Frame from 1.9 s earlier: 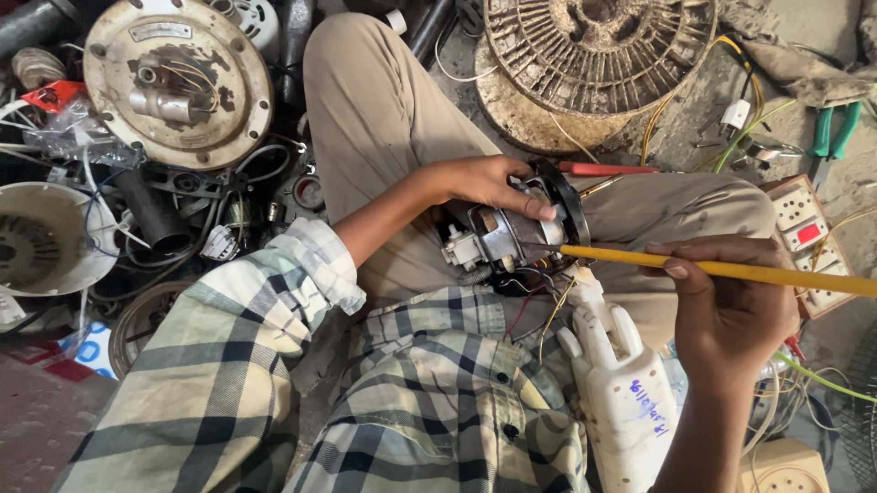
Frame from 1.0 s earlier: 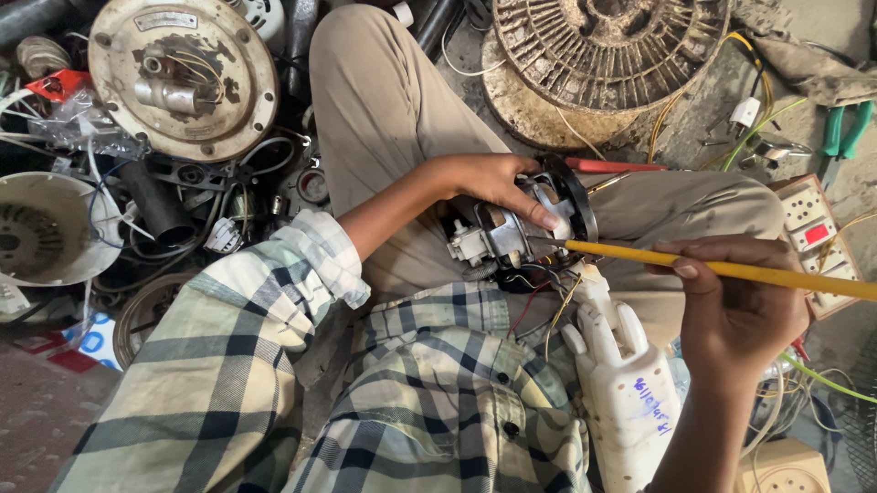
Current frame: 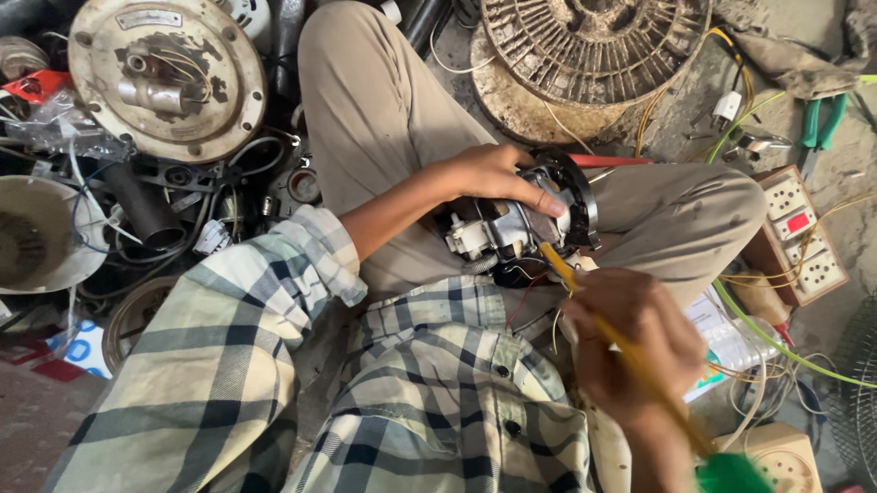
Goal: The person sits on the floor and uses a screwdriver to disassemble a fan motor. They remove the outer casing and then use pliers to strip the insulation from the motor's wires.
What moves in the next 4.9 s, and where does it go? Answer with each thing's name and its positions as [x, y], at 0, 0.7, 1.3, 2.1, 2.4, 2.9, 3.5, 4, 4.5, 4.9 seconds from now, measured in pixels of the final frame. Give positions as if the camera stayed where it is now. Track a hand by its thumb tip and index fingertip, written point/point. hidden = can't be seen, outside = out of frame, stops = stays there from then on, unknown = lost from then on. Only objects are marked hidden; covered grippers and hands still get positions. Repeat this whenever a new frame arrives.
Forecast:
long yellow screwdriver with green handle: [641, 367] [745, 234] [753, 240] [584, 358] [548, 377] [779, 268] [840, 358] outside outside outside
fan motor with copper windings and black ring: [552, 205] [548, 207] [548, 208] [554, 211] [556, 211] [550, 208] [570, 211] [636, 213] [668, 226] [678, 219]
metal motor end casing with white gearbox: [493, 231] [487, 232] [489, 235] [492, 234] [494, 234] [499, 228] [527, 227] [702, 227] [739, 229] [754, 212]
white plastic fan stand with blue writing: [603, 431] [603, 431] [603, 431] [603, 431] [603, 431] [603, 431] outside [761, 439] [784, 411] [760, 365]
left hand: [553, 214]/[537, 201] [546, 212]/[543, 193] [548, 216]/[542, 197] [554, 217]/[545, 196] [557, 215]/[546, 199] [560, 209]/[540, 200] [594, 190]/[571, 183] [707, 161]/[635, 199] [717, 202]/[679, 175] [708, 205]/[669, 184]
right hand: [573, 290]/[591, 292] [672, 219]/[682, 220] [657, 222]/[664, 230] [534, 281]/[544, 290] [524, 291]/[535, 301] [802, 264]/[799, 261] outside/[851, 349] [829, 310]/[807, 302] outside outside

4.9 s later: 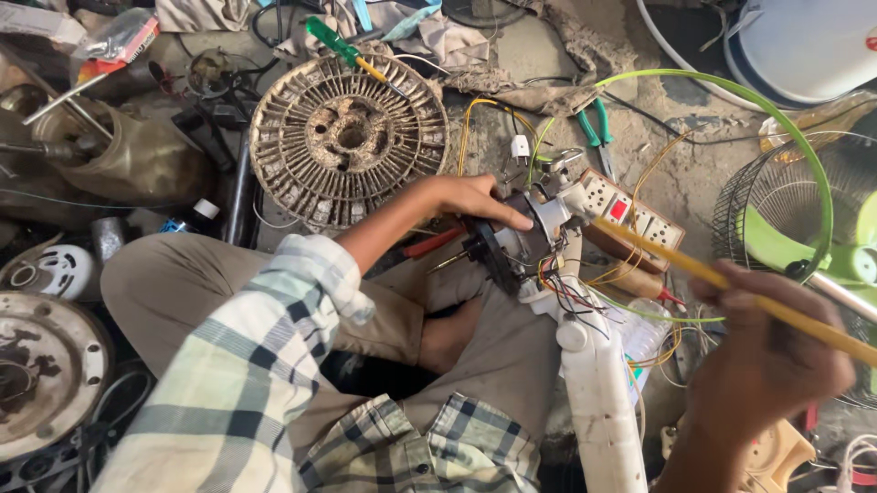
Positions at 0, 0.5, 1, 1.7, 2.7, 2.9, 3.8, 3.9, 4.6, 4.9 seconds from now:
long yellow screwdriver with green handle: [761, 301] [701, 314] [678, 313] [464, 335] [709, 195] [712, 193] [673, 307] [691, 292] [705, 234] [700, 218]
fan motor with copper windings and black ring: [513, 241] [504, 239] [504, 236] [501, 230] [501, 237] [496, 240] [495, 247] [498, 244] [488, 251] [487, 252]
metal motor end casing with white gearbox: [560, 208] [549, 205] [550, 201] [548, 200] [543, 204] [538, 209] [542, 213] [543, 210] [537, 217] [536, 219]
left hand: [520, 225]/[495, 212] [516, 215]/[507, 208] [515, 213]/[509, 206] [517, 210]/[513, 207] [504, 221]/[509, 212] [497, 227]/[505, 212] [506, 222]/[502, 210] [505, 223]/[504, 210] [495, 232]/[504, 210] [490, 236]/[503, 211]
right hand: [742, 282]/[743, 281] [632, 272]/[645, 267] [602, 263]/[615, 261] [480, 294]/[477, 276] [629, 188]/[639, 184] [638, 186]/[649, 182] [591, 257]/[599, 258] [607, 246]/[614, 248] [643, 217]/[647, 219] [648, 204]/[652, 206]

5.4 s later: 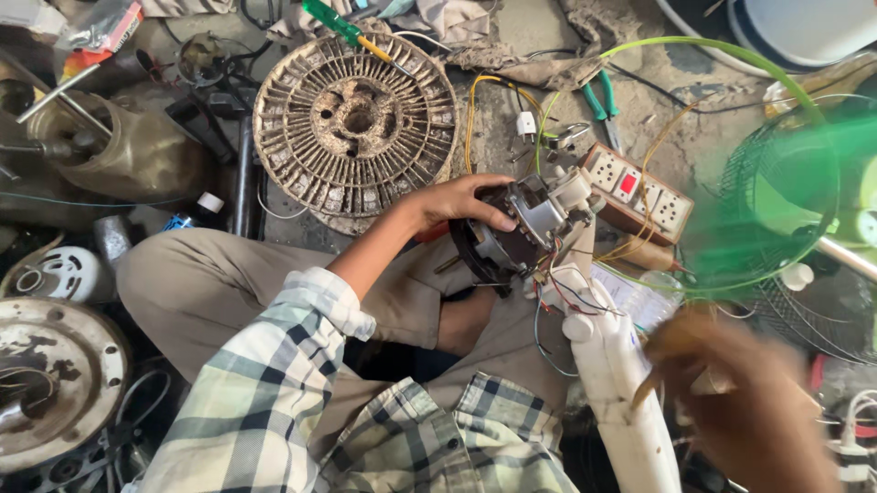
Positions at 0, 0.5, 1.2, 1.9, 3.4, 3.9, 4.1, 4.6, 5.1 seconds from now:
long yellow screwdriver with green handle: [699, 336] [492, 385] stops
fan motor with copper windings and black ring: [499, 237] [481, 247] [466, 245] [464, 241] [459, 240] [473, 238] [470, 240] [467, 242] [522, 296]
metal motor end casing with white gearbox: [551, 207] [529, 213] [503, 204] [495, 213] [495, 221] [586, 223] [644, 274] [635, 328] [846, 399]
left hand: [502, 228]/[518, 189] [491, 250]/[513, 198] [475, 264]/[507, 199] [473, 270]/[503, 208] [467, 290]/[515, 207] [468, 271]/[506, 198] [466, 265]/[502, 198] [464, 256]/[495, 196] [626, 343]/[645, 261]
right hand: [661, 366]/[653, 359] [564, 301]/[574, 279] [518, 234]/[537, 200] [517, 253]/[511, 209] [539, 281]/[541, 249] [633, 299]/[646, 244] [681, 337]/[701, 295] [679, 342]/[677, 325] [853, 395]/[853, 362]

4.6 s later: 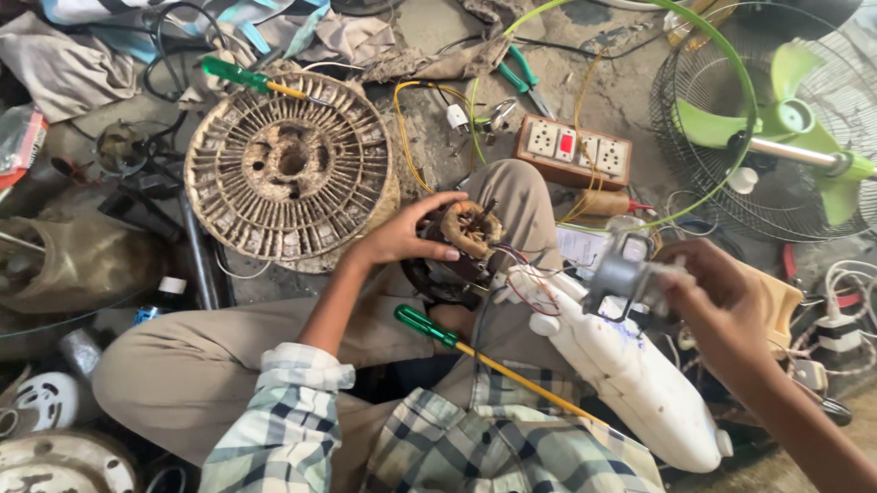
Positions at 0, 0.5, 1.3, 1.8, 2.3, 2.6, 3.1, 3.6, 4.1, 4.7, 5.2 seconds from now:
long yellow screwdriver with green handle: [504, 371] [504, 371] [504, 371] [504, 371] [504, 371] [504, 371] [502, 357] [507, 366] [673, 243] [629, 208] [522, 284]
fan motor with copper windings and black ring: [455, 244] [522, 278] [522, 278] [522, 278] [465, 235] [466, 230] [473, 237] [474, 233] [466, 239] stops
metal motor end casing with white gearbox: [630, 277] [751, 257] [574, 296] [663, 223] [676, 266] [680, 282] stops
left hand: [456, 258]/[468, 194] [626, 292]/[620, 214] [580, 418]/[479, 290] [583, 332]/[536, 197] [440, 255]/[417, 206] [443, 241]/[448, 196] [461, 253]/[469, 209] [467, 235]/[465, 208] [462, 232]/[471, 209] [461, 227]/[470, 209] [462, 224]/[467, 208]
right hand: [674, 278]/[667, 263] [831, 278]/[824, 249] [626, 238]/[542, 217] [716, 217]/[686, 184] [695, 252]/[683, 252] [723, 251]/[727, 250] [557, 389]/[558, 375] [506, 381]/[508, 348] [738, 240]/[699, 240] [678, 211]/[648, 218] [507, 300]/[480, 294]

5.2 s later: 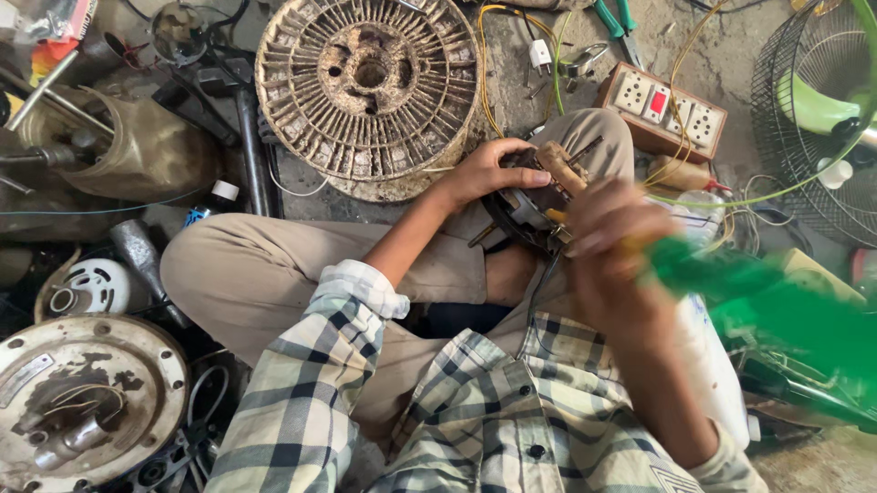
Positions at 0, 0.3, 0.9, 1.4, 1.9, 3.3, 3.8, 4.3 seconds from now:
long yellow screwdriver with green handle: [641, 248] [459, 334] [437, 358] [845, 271] [846, 218] [671, 202] [602, 171] hidden
fan motor with copper windings and black ring: [541, 192] [544, 189] [545, 190] [549, 187] [515, 280] [495, 326] [492, 328] [511, 309]
white plastic fan stand with blue writing: [702, 359] [702, 359] [702, 359] [702, 359] [749, 381] [659, 391] [639, 381] [685, 377]
left hand: [540, 180]/[543, 164] [541, 180]/[543, 161] [541, 190]/[553, 158] [543, 190]/[547, 136] [493, 311]/[530, 243] [449, 352]/[491, 313] [450, 354]/[495, 313] [492, 339]/[521, 281]
right hand: [636, 263]/[595, 253] [463, 332]/[454, 317] [437, 356]/[432, 350] [741, 258]/[718, 261] outside/[871, 240] [728, 132]/[674, 189] [639, 94]/[619, 132] unknown

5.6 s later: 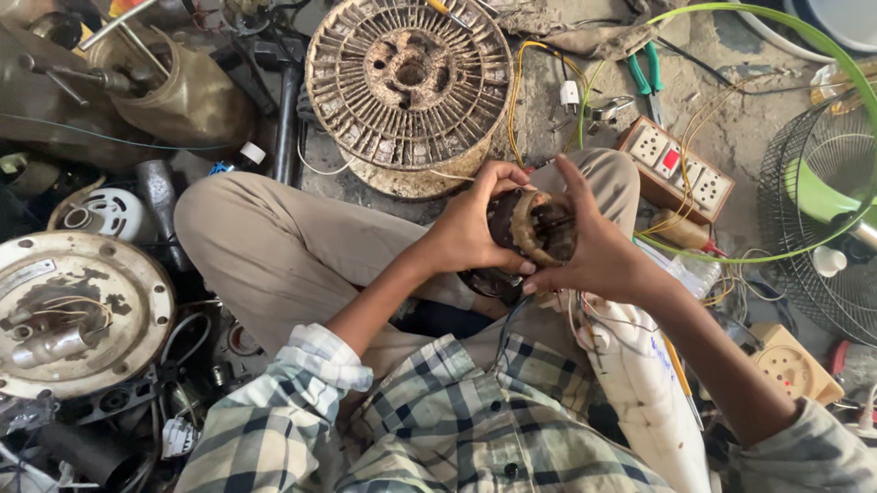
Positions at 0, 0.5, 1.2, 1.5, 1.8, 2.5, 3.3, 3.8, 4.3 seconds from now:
fan motor with copper windings and black ring: [525, 230] [526, 227] [545, 223] [561, 223] [569, 224] [593, 222] [580, 240] [564, 238] [560, 254]
white plastic fan stand with blue writing: [640, 383] [640, 383] [637, 396] [654, 385] [656, 378] [680, 381] [671, 391] [682, 390] [728, 428]
left hand: [531, 269]/[523, 176] [575, 143]/[580, 137] [515, 263]/[499, 184] [529, 266]/[513, 181] [525, 253]/[539, 178] [555, 245]/[555, 189] [526, 250]/[554, 201] [526, 228]/[541, 169] [544, 311]/[572, 180]
right hand: [529, 287]/[562, 157] [522, 255]/[534, 199] [550, 229]/[556, 199] [569, 238]/[586, 192] [582, 246]/[591, 195] [616, 216]/[613, 193] [593, 278]/[606, 201] [571, 279]/[596, 186] [546, 300]/[571, 204]

